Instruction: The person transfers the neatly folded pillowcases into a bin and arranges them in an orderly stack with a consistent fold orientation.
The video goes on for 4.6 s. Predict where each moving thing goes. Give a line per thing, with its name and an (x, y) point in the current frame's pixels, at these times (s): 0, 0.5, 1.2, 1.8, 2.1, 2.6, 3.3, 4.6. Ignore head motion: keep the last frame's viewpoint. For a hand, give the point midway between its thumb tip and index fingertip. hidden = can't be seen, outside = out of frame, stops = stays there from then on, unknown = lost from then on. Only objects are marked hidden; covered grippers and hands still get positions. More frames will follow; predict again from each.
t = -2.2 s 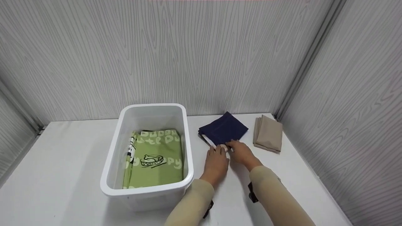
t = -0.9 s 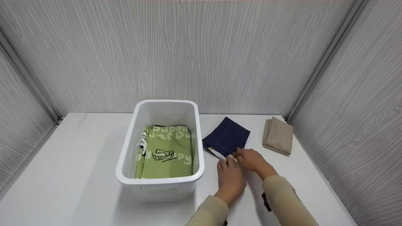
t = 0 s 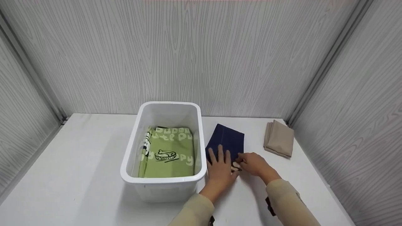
navy blue folded pillowcase: (225, 144) (225, 147) (223, 153) (223, 153) stops
left hand: (230, 159) (229, 167) (231, 173) (217, 160) (212, 158) (210, 157) (210, 158) (209, 154)
right hand: (236, 159) (236, 160) (237, 159) (233, 165) (230, 164) (227, 168) (220, 167) (244, 152)

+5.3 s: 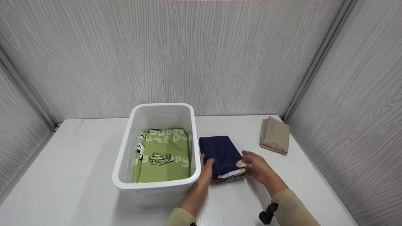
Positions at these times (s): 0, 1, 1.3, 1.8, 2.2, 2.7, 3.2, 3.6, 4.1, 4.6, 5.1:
navy blue folded pillowcase: (223, 158) (227, 160) (232, 164) (235, 166) (235, 167) (234, 167) (234, 166) (236, 166) (239, 164) (242, 162) (246, 159)
left hand: (205, 153) (208, 152) (211, 153) (214, 153) (216, 152) (217, 154) (218, 157) (219, 157) (222, 155) (225, 152) (227, 149)
right hand: (240, 151) (243, 156) (248, 159) (249, 157) (248, 157) (246, 156) (245, 159) (247, 158) (251, 157) (254, 155) (257, 152)

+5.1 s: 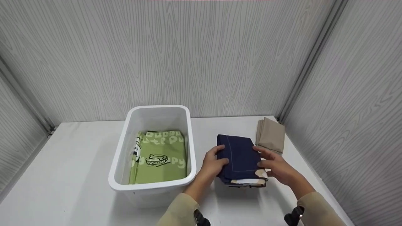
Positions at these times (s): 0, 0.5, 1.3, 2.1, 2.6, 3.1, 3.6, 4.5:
navy blue folded pillowcase: (241, 159) (243, 156) (246, 153) (245, 147) (240, 143) (232, 141) (226, 139) hidden
left hand: (223, 150) (226, 147) (229, 143) (227, 135) (221, 132) (213, 130) (207, 128) unknown
right hand: (252, 153) (255, 150) (259, 146) (258, 141) (253, 136) (247, 133) (241, 131) unknown

